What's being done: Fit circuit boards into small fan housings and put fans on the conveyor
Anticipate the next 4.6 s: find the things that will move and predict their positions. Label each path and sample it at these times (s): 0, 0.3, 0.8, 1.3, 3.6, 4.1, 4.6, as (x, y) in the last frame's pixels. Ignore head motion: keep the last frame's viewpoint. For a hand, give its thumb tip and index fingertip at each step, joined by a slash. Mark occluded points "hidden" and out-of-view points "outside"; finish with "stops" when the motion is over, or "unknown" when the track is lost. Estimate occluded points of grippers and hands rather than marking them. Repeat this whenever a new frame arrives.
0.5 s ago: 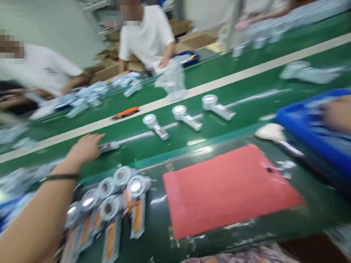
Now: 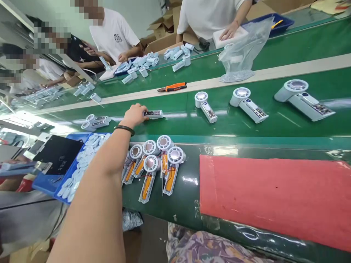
light blue handheld fan: (150, 115) (195, 125) (260, 190) (260, 194) (209, 109) stops
light blue handheld fan: hidden hidden hidden hidden (108, 120) (124, 112) (275, 192)
light blue cover strip with black button: hidden hidden (295, 180) (263, 191) hidden hidden hidden
left hand: (148, 119)/(148, 112) (185, 133)/(185, 123) (251, 195)/(251, 182) (263, 196)/(265, 194) (113, 127)/(108, 123) (128, 119)/(125, 114) (277, 196)/(281, 185)

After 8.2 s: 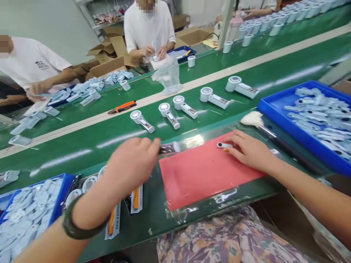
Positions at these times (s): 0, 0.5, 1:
light blue handheld fan: (163, 149) (207, 169) (208, 170)
light blue cover strip with black button: (224, 145) (206, 163) (204, 167)
left hand: (151, 154)/(155, 146) (202, 172)/(199, 161) (202, 171)/(202, 169)
right hand: (224, 146)/(223, 145) (211, 164)/(207, 164) (206, 166)/(204, 166)

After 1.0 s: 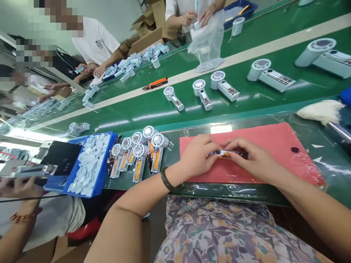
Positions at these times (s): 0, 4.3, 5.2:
light blue handheld fan: (225, 154) (169, 93) (169, 93)
light blue handheld fan: hidden (170, 123) (218, 153)
light blue cover strip with black button: hidden (239, 141) (221, 151)
left hand: (219, 156)/(219, 154) (163, 133)/(163, 124) (215, 153)/(219, 153)
right hand: (224, 152)/(223, 152) (242, 140)/(240, 141) (226, 150)/(222, 151)

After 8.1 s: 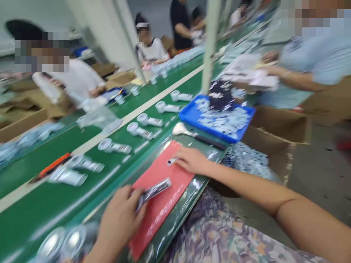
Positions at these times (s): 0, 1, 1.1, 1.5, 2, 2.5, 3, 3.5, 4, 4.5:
light blue handheld fan: (67, 176) (67, 176) (67, 176) (67, 176) (67, 176) (84, 175) (89, 179) (82, 183) (82, 183) hidden
light blue handheld fan: (151, 193) (156, 205) (158, 205) (156, 207) (64, 204) (49, 210) stops
open fan housing with orange battery: outside outside outside outside outside outside outside outside outside (50, 243)
light blue cover strip with black button: (172, 161) (159, 199) (160, 200) (157, 205) hidden hidden hidden hidden hidden hidden
left hand: (145, 196)/(145, 192) (154, 212)/(155, 204) (153, 213)/(156, 203) (154, 212)/(158, 202) (55, 205)/(67, 199) (75, 177)/(87, 172) (80, 189)/(87, 178) outside outside outside
right hand: (173, 163)/(170, 162) (161, 209)/(150, 200) (161, 208)/(151, 204) (160, 207)/(153, 200) (163, 198)/(156, 191) (160, 196)/(156, 193) (161, 197)/(158, 195) (79, 228)/(68, 228) outside/(37, 261) (56, 229)/(45, 212)

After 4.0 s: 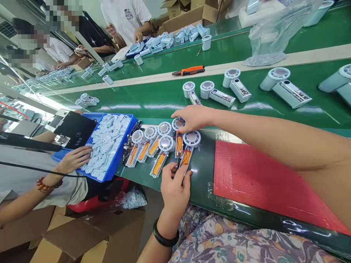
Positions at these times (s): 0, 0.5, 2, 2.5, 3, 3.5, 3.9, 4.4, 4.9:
open fan housing with orange battery: (179, 134) (212, 121) (196, 159) (197, 160) (200, 165) stops
black circuit board: hidden hidden (125, 151) (123, 154) (117, 153) (190, 172) (190, 166) (204, 182) (199, 175)
left hand: (186, 171)/(188, 166) (184, 166)/(185, 158) (122, 156)/(123, 150) (122, 160)/(123, 155) (120, 161)/(116, 164) (193, 182)/(182, 174) (192, 180)/(184, 175) (211, 188)/(201, 168) (206, 183)/(191, 166)
right hand: (177, 133)/(171, 118) (211, 114)/(205, 94) (197, 142)/(191, 134) (198, 143)/(190, 138) (201, 135)/(193, 131) (201, 156)/(183, 151) (198, 160)/(184, 150) (201, 165)/(183, 161) (195, 165)/(197, 166)

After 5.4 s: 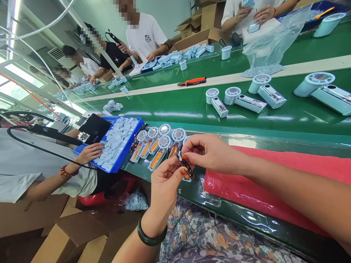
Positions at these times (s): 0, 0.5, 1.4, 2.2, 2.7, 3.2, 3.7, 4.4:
open fan housing with orange battery: (189, 172) (189, 172) (189, 172) (189, 172) (189, 172) (189, 172) (188, 155) (187, 166)
black circuit board: (184, 162) (169, 160) (126, 180) (185, 181) (186, 184) (184, 182) (179, 186) (171, 171)
left hand: (190, 168)/(183, 160) (171, 162)/(168, 153) (131, 186)/(125, 175) (165, 173)/(175, 172) (183, 175)/(187, 166) (181, 175)/(184, 164) (184, 190)/(183, 178) (171, 167)/(171, 157)
right hand: (184, 157)/(184, 159) (185, 166)/(186, 165) (151, 208)/(150, 205) (183, 163)/(186, 164) (183, 167)/(186, 169) (191, 150)/(190, 152) (194, 141)/(186, 135) (186, 166)/(183, 165)

